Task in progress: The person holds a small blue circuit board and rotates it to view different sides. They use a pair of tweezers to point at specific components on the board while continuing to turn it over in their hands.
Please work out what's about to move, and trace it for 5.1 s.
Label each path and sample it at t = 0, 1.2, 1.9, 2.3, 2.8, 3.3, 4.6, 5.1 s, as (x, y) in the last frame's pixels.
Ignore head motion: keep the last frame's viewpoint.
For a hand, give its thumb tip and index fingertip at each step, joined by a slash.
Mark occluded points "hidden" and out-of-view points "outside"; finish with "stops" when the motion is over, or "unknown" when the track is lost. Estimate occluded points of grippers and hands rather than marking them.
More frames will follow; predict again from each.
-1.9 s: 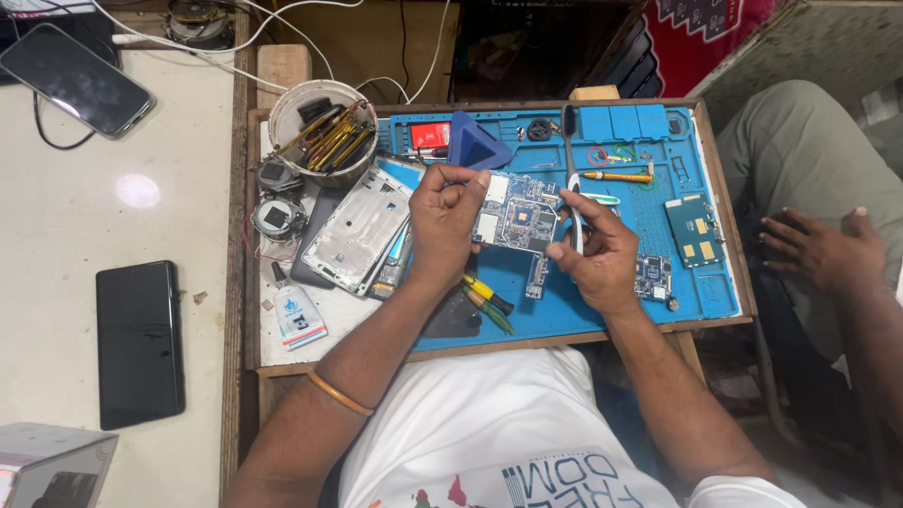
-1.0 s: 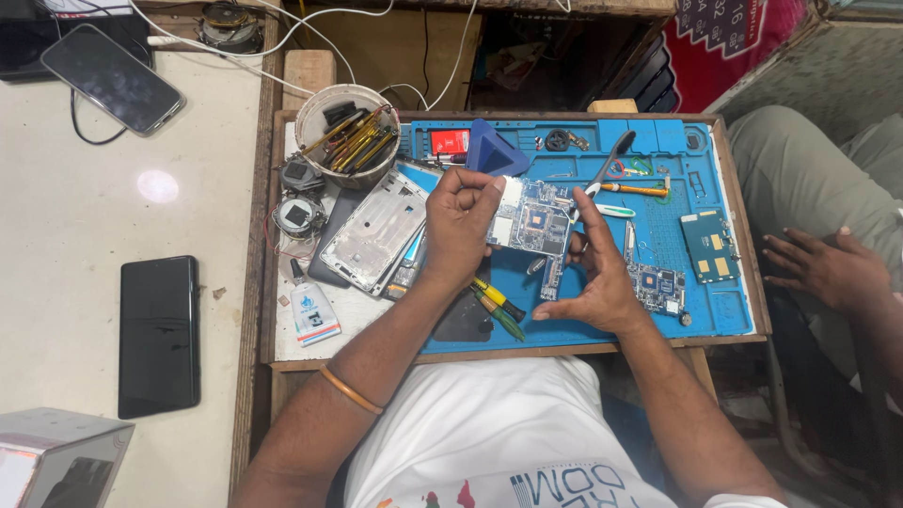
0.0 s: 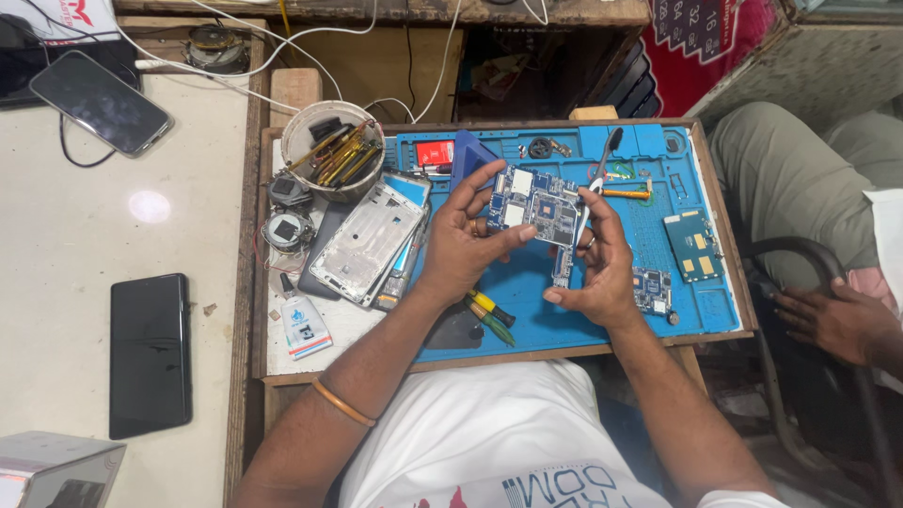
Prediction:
blue L-shaped circuit board: (538, 209) (519, 208) (522, 193) (512, 199) (509, 190) (511, 186) (517, 185) (533, 180)
white toothbrush with black head: (595, 188) (583, 198) (594, 192) (576, 200) (564, 211) (564, 213) (564, 221) (577, 228)
left hand: (529, 233)/(501, 164) (506, 213)/(485, 167) (509, 205)/(484, 157) (498, 203)/(471, 163) (506, 215)/(472, 163) (512, 217)/(475, 165) (482, 185)/(466, 163) (487, 191)/(478, 157)
right hand: (544, 292)/(583, 191) (522, 296)/(563, 204) (532, 276)/(574, 193) (533, 272)/(559, 206) (540, 251)/(545, 219) (547, 237)/(551, 211) (555, 242)/(555, 230) (571, 232)/(568, 232)

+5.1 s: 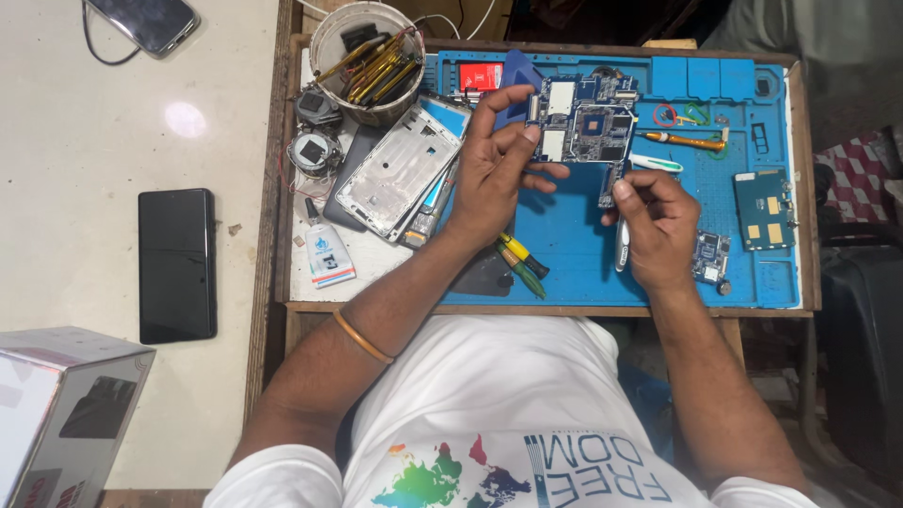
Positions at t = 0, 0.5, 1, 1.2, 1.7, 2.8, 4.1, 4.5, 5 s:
blue L-shaped circuit board: (586, 123) (583, 129) (580, 132) (579, 132) (578, 133) (586, 128) (562, 164) (577, 162) (562, 198)
white toothbrush with black head: (626, 182) (629, 190) (628, 191) (628, 191) (629, 192) (633, 190) (615, 199) (625, 196) (618, 217)
left hand: (533, 132)/(526, 91) (536, 131)/(524, 102) (535, 131)/(523, 103) (533, 133)/(521, 106) (532, 133)/(520, 104) (536, 131)/(527, 99) (533, 147)/(519, 113) (545, 152)/(541, 110) (539, 171)/(552, 142)
right hand: (619, 186)/(614, 186) (622, 188)/(617, 191) (621, 188)/(619, 193) (620, 189)/(618, 194) (619, 190)/(617, 195) (622, 190)/(620, 195) (592, 192)/(588, 191) (607, 183)/(599, 186) (606, 182)/(607, 178)

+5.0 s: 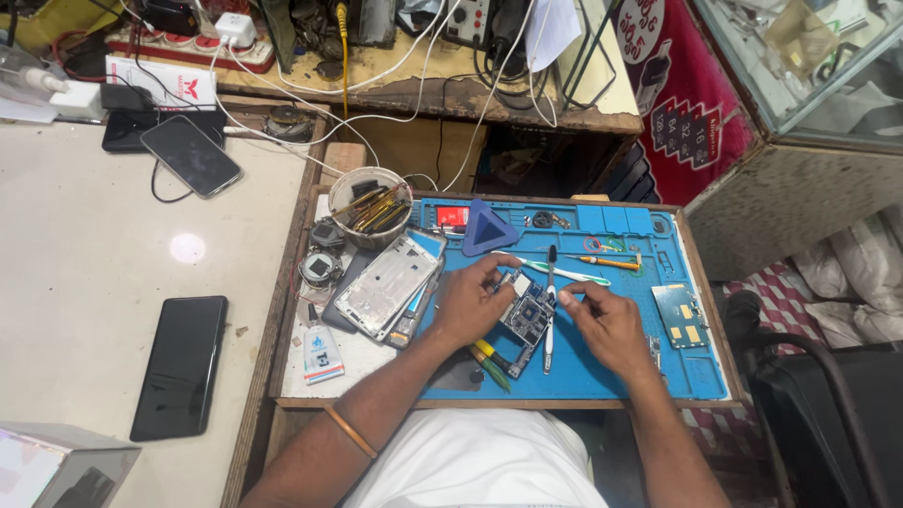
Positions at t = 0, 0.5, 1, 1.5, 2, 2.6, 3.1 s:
blue L-shaped circuit board: (526, 310) (522, 303) (523, 288) (518, 287) (530, 273) stops
left hand: (506, 288)/(515, 265) (517, 288)/(519, 265) (501, 269)/(504, 251) (498, 259)/(503, 245) (505, 263)/(505, 238) stops
right hand: (563, 298)/(565, 296) (717, 269)/(640, 241) (832, 273)/(727, 203) (819, 206)/(722, 160) (808, 132)/(722, 118) (698, 264)/(602, 264) (714, 244)/(652, 278)

